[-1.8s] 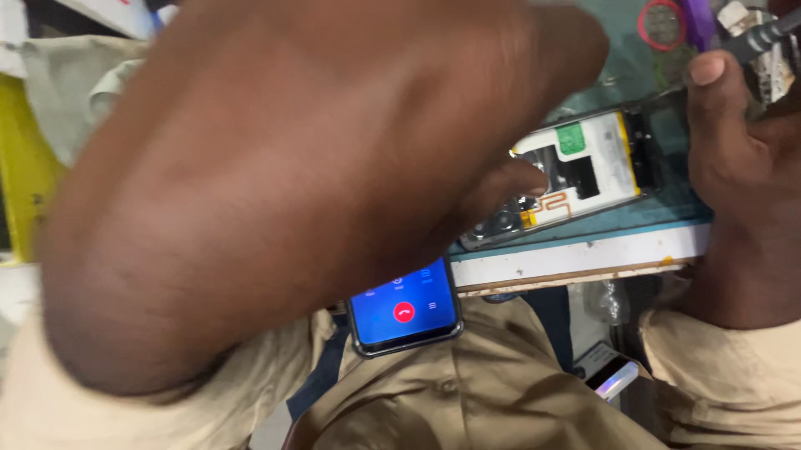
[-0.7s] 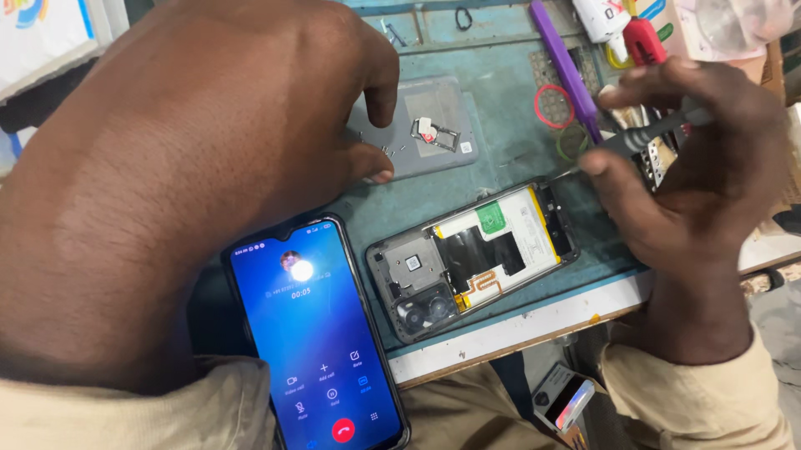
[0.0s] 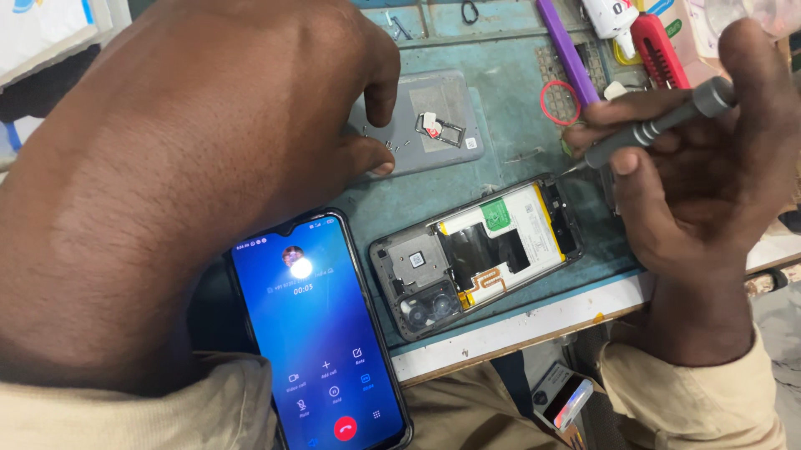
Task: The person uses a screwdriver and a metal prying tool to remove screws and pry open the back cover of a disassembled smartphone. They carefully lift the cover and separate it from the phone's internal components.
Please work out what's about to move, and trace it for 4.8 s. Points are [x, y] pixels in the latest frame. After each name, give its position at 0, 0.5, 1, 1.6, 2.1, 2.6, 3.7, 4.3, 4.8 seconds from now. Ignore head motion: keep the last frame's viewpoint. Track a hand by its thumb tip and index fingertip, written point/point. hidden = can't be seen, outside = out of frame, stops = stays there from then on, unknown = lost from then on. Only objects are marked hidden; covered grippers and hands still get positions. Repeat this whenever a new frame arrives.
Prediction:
grey precision screwdriver: [645, 132] [678, 143] [667, 146] [623, 143] [616, 149] [620, 140] stops
left hand: [363, 153]/[347, 110] [436, 190]/[451, 138] [443, 157]/[430, 132] [377, 145]/[359, 123] [374, 143]/[356, 117] [398, 124]/[363, 107] [399, 131]/[377, 119] [405, 132]/[378, 120] [410, 134]/[379, 118]
right hand: [627, 154]/[747, 57] [658, 157]/[692, 114] [636, 159]/[738, 103] [597, 145]/[670, 86] [590, 156]/[646, 97] [594, 140]/[660, 61] [615, 142]/[660, 67] [616, 145]/[661, 63] [619, 144]/[654, 71]

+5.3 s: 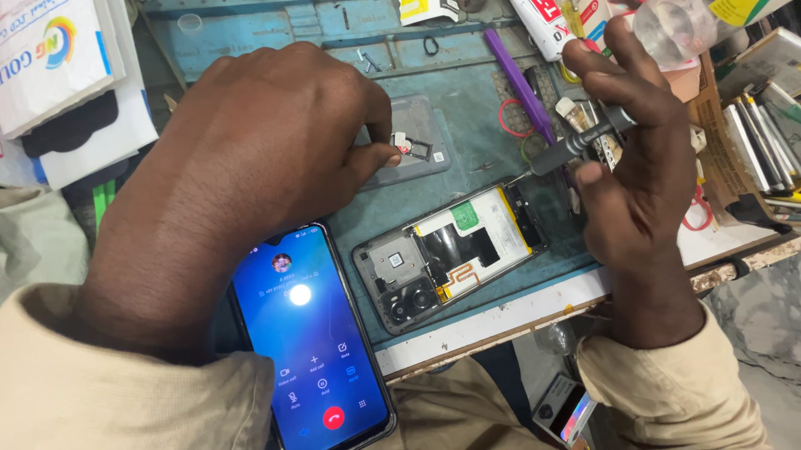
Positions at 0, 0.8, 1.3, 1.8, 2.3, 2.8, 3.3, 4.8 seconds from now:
grey precision screwdriver: [573, 146] [587, 143] [597, 141] [575, 181] [582, 166] [573, 178] [569, 175] [580, 180]
left hand: [386, 152]/[362, 138] [391, 161]/[374, 143] [391, 166]/[378, 145] [451, 211]/[451, 192] [375, 161]/[366, 142] [359, 160]/[361, 141] [362, 159]/[360, 140] [356, 161]/[354, 144]
right hand: [569, 153]/[595, 80] [565, 152]/[631, 88] [576, 150]/[651, 99] [575, 194]/[645, 161] [561, 169]/[608, 113] [564, 197]/[583, 128] [549, 189]/[584, 111] [536, 199]/[599, 140]

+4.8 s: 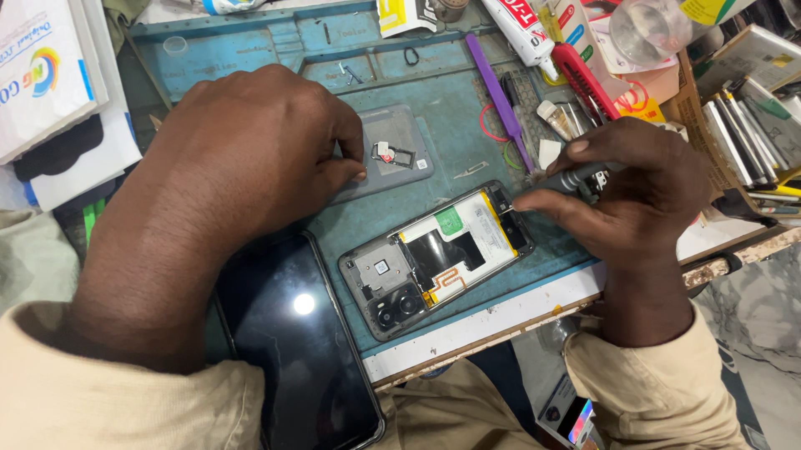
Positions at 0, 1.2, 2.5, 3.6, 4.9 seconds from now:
left hand: [346, 171]/[344, 154] [346, 170]/[342, 153] [352, 162]/[347, 145] [404, 212]/[409, 171] [342, 173]/[335, 153]
right hand: [525, 201]/[584, 141] [551, 176]/[570, 128] [564, 172]/[568, 122] [553, 184]/[616, 147] [552, 170]/[587, 116]

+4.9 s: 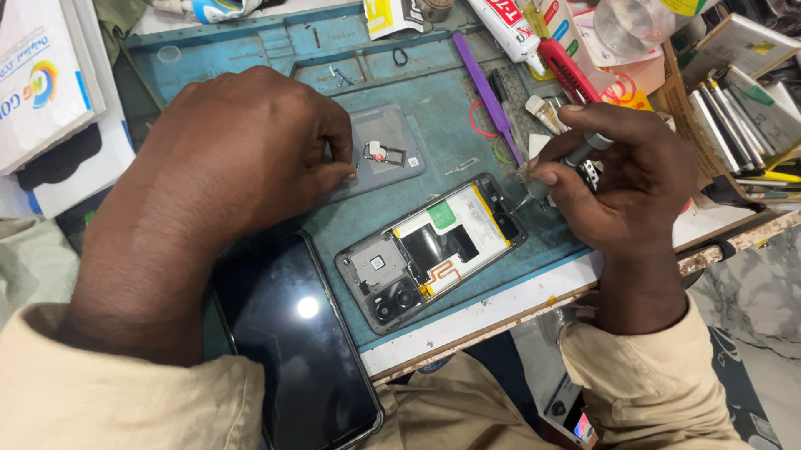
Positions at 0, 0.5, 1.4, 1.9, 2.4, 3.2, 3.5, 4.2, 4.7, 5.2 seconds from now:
grey precision screwdriver: [566, 162] [566, 162] [570, 171] [571, 173] [559, 171] [629, 104] [574, 157] [564, 182] stops
thin metal prying tool: hidden hidden hidden hidden hidden hidden hidden [592, 167] [535, 243] [532, 243]
left hand: [338, 175]/[331, 155] [337, 174]/[329, 155] [333, 174]/[328, 155] [333, 175]/[330, 153] [335, 173]/[332, 152] [352, 181]/[350, 153] [388, 226]/[382, 167] [400, 274]/[397, 207] [407, 292]/[390, 224] [404, 301]/[406, 227]
right hand: [544, 164]/[577, 110] [546, 163]/[577, 112] [565, 184]/[591, 106] [553, 187]/[580, 106] [558, 194]/[583, 114] [600, 137]/[625, 70] [552, 171]/[574, 115] [587, 182]/[597, 147] [540, 258]/[528, 223] [535, 258]/[523, 232]

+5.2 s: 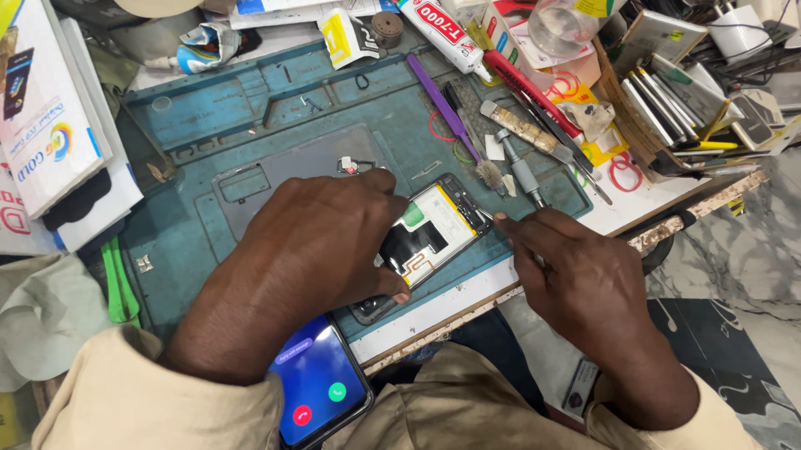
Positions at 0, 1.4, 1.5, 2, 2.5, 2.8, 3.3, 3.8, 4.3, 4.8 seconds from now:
thin metal prying tool: [511, 234] [506, 225] [507, 224] [516, 232] [534, 232] [564, 219] [529, 236] [529, 230] [536, 212] [521, 217]
opened smartphone with exposed battery: [413, 245] [411, 242] [413, 243] [415, 246] [419, 248] [419, 249] [421, 248] [420, 248] [429, 245] [425, 243]
left hand: [397, 301]/[391, 233] [393, 291]/[384, 230] [394, 291]/[383, 229] [397, 296]/[388, 232] [406, 290]/[392, 220] [403, 291]/[389, 221] [400, 293]/[393, 233] [402, 292]/[392, 231] [413, 287]/[407, 221] [411, 292]/[413, 215]
right hand: [516, 248]/[501, 225] [499, 224]/[490, 204] [501, 224]/[493, 204] [512, 237]/[504, 212] [534, 246]/[527, 219] [566, 235]/[564, 215] [532, 247]/[525, 226] [537, 240]/[529, 223] [561, 233]/[540, 211] [540, 233]/[533, 217]

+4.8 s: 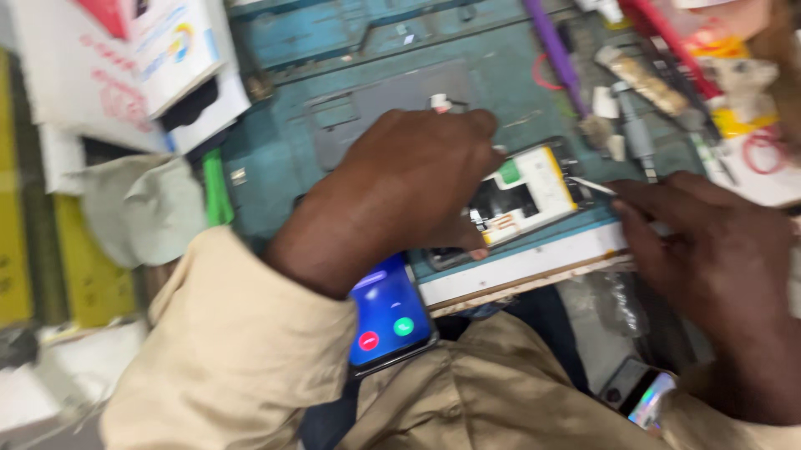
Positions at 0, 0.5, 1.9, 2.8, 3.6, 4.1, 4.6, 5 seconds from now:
thin metal prying tool: [608, 191] [612, 200] [618, 195] [611, 198] [597, 195] [610, 191] [570, 185] [624, 211]
left hand: [474, 250]/[490, 172] [462, 254]/[475, 185] [462, 255]/[472, 186] [457, 254]/[469, 184] [461, 251]/[467, 184] [480, 234]/[481, 171] [527, 182]/[525, 164] [479, 167]/[485, 157]
right hand: [627, 211]/[622, 193] [619, 217]/[616, 196] [636, 215]/[629, 188] [612, 206]/[602, 186] [600, 202]/[597, 184] [609, 196]/[605, 171] [573, 197]/[563, 167] [626, 223]/[624, 196]

